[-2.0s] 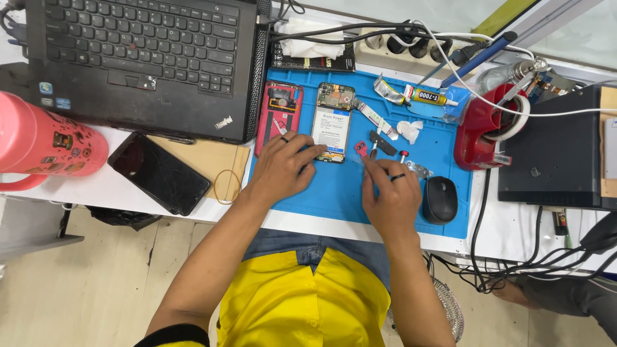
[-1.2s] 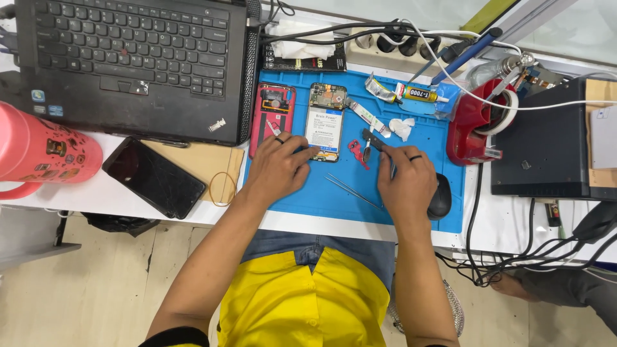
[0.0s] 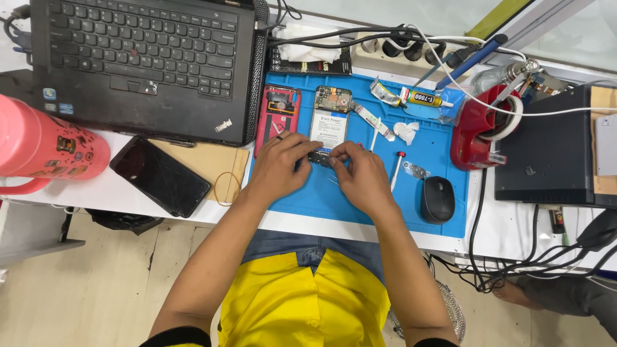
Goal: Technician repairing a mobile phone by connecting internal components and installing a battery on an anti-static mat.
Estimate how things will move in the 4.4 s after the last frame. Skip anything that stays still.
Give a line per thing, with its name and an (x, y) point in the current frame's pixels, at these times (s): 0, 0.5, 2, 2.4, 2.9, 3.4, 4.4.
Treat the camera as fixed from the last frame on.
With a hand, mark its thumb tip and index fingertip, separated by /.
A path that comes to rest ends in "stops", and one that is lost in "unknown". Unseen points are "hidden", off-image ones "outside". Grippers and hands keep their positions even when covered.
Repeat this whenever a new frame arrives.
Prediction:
left hand: (304, 157)/(320, 148) (315, 162)/(317, 155) (316, 159)/(316, 158) (318, 160)/(316, 158) (316, 160)/(315, 160) (300, 161)/(309, 152) (301, 169)/(313, 154)
right hand: (334, 163)/(330, 158) (336, 168)/(336, 157) (344, 164)/(341, 161) (352, 167)/(349, 155) (348, 175)/(338, 162) (351, 178)/(336, 164) (350, 178)/(335, 158)

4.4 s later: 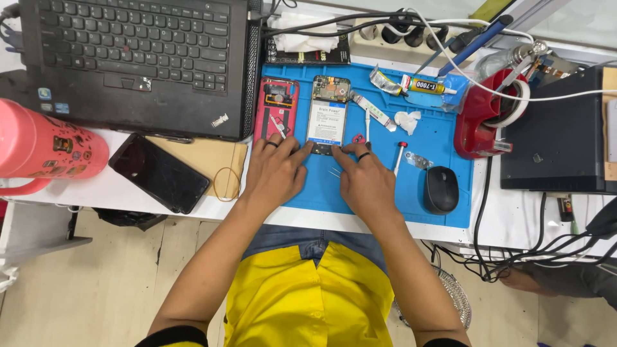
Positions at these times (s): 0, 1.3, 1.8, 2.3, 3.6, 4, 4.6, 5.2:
opened phone with white battery: (328, 115) (335, 80) (338, 81) (346, 77) (331, 77) (334, 79) (341, 76) (336, 72)
small black speaker cover: (324, 149) (338, 126) (335, 126) (337, 124) (335, 123) (332, 124) (337, 122) (337, 117)
left hand: (300, 162)/(311, 147) (334, 114)/(331, 86) (326, 123)/(332, 102) (327, 126)/(336, 101) (331, 122)/(329, 104) (335, 129)/(330, 98) (325, 122)/(332, 94) (319, 114)/(326, 93)
right hand: (349, 171)/(334, 150) (356, 117)/(355, 98) (347, 124)/(348, 109) (350, 121)/(350, 113) (347, 125)/(345, 114) (341, 127)/(344, 113) (352, 121)/(351, 110) (382, 122)/(381, 113)

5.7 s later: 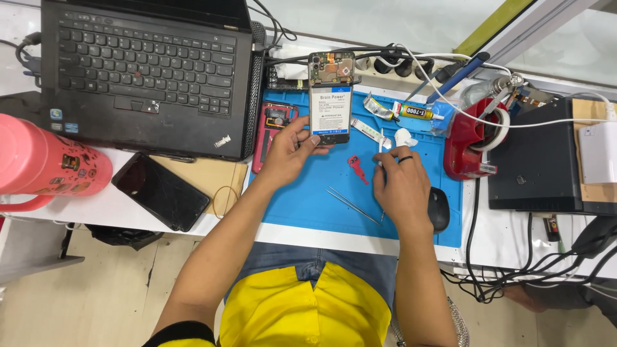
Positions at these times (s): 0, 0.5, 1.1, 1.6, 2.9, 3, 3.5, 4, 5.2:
opened phone with white battery: (331, 98) (338, 103) (341, 106) (316, 121) (319, 137) (318, 139) (316, 143) (318, 147) (326, 163)
small black speaker cover: (334, 139) (333, 145) (333, 147) (319, 159) (320, 174) (319, 175) (317, 179) (319, 180) (318, 195)
silver screwdriver with red cap: (386, 203) (386, 203) (386, 203) (386, 203) (386, 203) (386, 203) (386, 203) (386, 203) (348, 139)
left hand: (316, 136)/(323, 118) (322, 143)/(330, 124) (321, 148)/(331, 125) (311, 144)/(307, 115) (312, 160)/(308, 129) (310, 161)/(308, 129) (308, 165)/(307, 134) (312, 165)/(305, 132) (274, 186)/(278, 181)
right hand: (381, 168)/(378, 161) (340, 140)/(342, 126) (340, 143)/(342, 130) (374, 132)/(372, 123) (405, 132)/(400, 121) (382, 145)/(378, 138) (343, 175)/(342, 171) (350, 203)/(348, 199) (355, 140)/(374, 116)

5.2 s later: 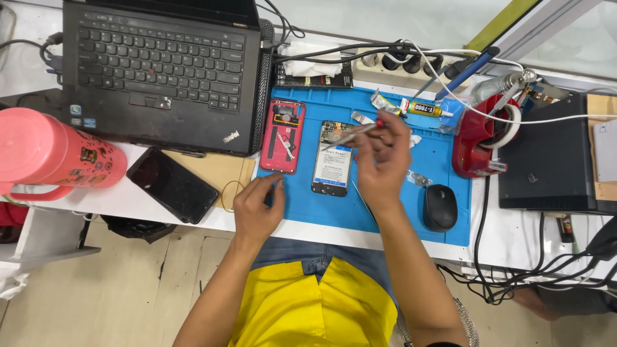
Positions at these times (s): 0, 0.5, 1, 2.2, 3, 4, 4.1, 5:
small red camera cover plate: (363, 164) (363, 164) (363, 164) hidden (339, 123) (333, 129) (325, 137) (336, 129)
silver screwdriver with red cap: (353, 135) (300, 143) (316, 127) (365, 148) (341, 139) (348, 128) (329, 139) (361, 118)
left hand: (280, 181)/(284, 177) (269, 179)/(273, 175) (265, 153)/(269, 146) (252, 145)/(258, 140) (323, 121)/(329, 122) (314, 117)/(321, 109) (315, 117)/(320, 109) (323, 121)/(335, 121)
right hand: (360, 136)/(379, 112) (313, 140)/(322, 121) (323, 132)/(318, 114) (361, 156)/(364, 148) (349, 136)/(337, 127) (345, 135)/(343, 123) (324, 148)/(322, 131) (345, 125)/(343, 117)

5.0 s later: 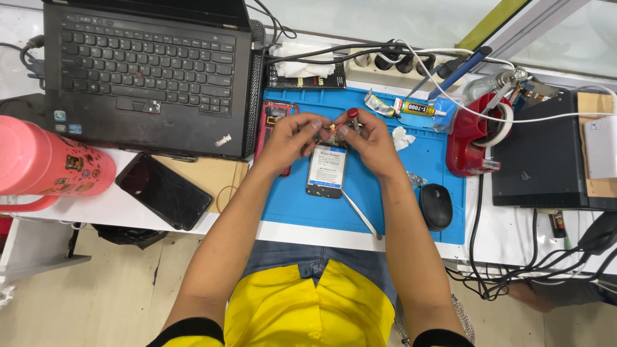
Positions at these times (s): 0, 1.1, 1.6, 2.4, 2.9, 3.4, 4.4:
silver screwdriver with red cap: (355, 120) (356, 127) (351, 128) (341, 134) (352, 138) (364, 133) (352, 138)
left hand: (317, 122)/(329, 122) (305, 121)/(308, 112) (316, 134)/(319, 124) (317, 132)/(323, 122) (317, 140)/(326, 131) (317, 144)/(327, 133) (320, 141)/(325, 136)
right hand: (339, 126)/(336, 118) (347, 126)/(341, 120) (346, 125)/(343, 125) (343, 137)/(334, 130) (357, 142)/(347, 137) (367, 138)/(356, 127) (358, 142)/(348, 132)

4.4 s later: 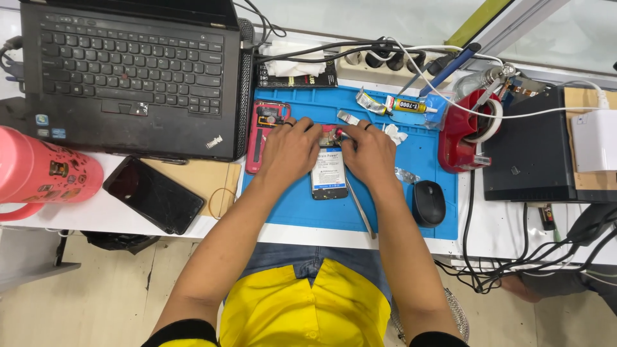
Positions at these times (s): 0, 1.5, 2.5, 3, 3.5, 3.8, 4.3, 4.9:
silver screwdriver with red cap: (345, 136) (337, 140) (325, 141) (317, 149) (342, 134) (344, 137) (359, 129) (356, 127)
left hand: (313, 140)/(318, 135) (297, 139)/(308, 135) (309, 139)/(311, 132) (303, 142)/(311, 138) (306, 144)/(311, 140) stops
right hand: (351, 140)/(340, 130) (342, 146)/(332, 137) (330, 144)/(320, 136) (327, 149)/(321, 145) (346, 139)/(339, 135) (346, 140)/(337, 134) (360, 134)/(348, 121) (357, 135)/(353, 118)

